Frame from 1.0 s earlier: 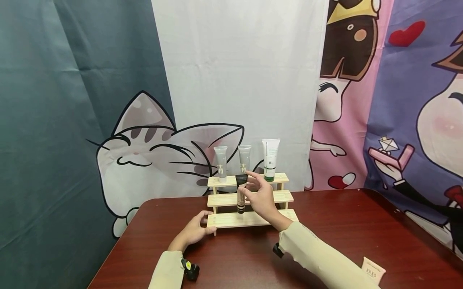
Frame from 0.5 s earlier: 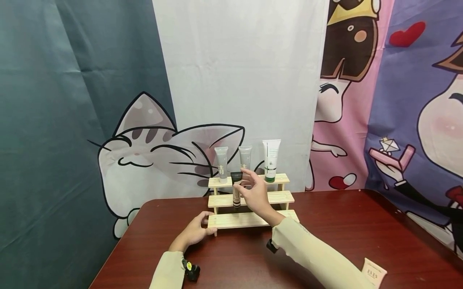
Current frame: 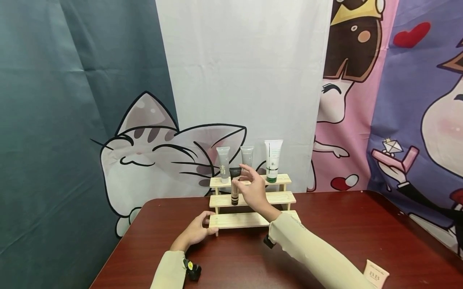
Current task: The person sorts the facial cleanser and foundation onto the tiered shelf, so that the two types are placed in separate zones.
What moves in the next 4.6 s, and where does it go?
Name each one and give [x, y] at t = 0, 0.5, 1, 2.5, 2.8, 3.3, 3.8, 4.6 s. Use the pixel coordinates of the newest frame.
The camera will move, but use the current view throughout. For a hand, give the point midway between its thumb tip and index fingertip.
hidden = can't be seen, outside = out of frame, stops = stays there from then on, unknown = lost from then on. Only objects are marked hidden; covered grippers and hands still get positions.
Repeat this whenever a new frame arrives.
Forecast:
right hand: [236, 174] [232, 173] [232, 172] [242, 178] [251, 178] [260, 182] [276, 186] [302, 203]

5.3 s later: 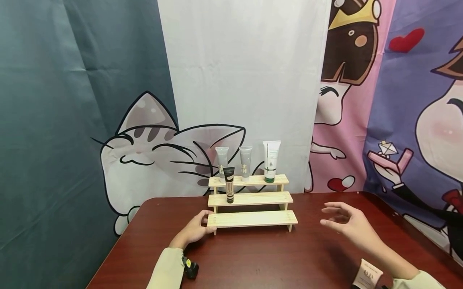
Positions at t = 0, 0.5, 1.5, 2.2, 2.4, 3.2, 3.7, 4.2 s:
beige BB cream tube with black cap: [367, 279] [367, 279] [367, 279] [366, 282] [361, 279] [348, 257] [335, 255] [325, 245]
right hand: [323, 213] [336, 226] [365, 257] [366, 269] [363, 266] [345, 244] [330, 239] [321, 230]

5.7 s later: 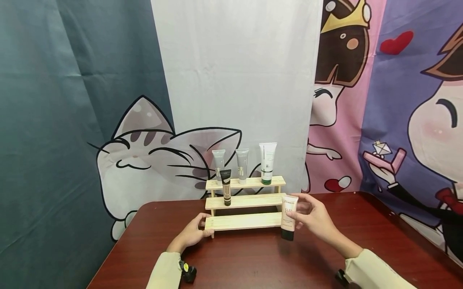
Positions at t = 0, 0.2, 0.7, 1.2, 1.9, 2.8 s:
beige BB cream tube with black cap: [289, 218] [282, 211] [268, 201] [258, 191] [254, 188] [254, 189]
right hand: [288, 206] [282, 201] [268, 189] [260, 181] [255, 178] [255, 181]

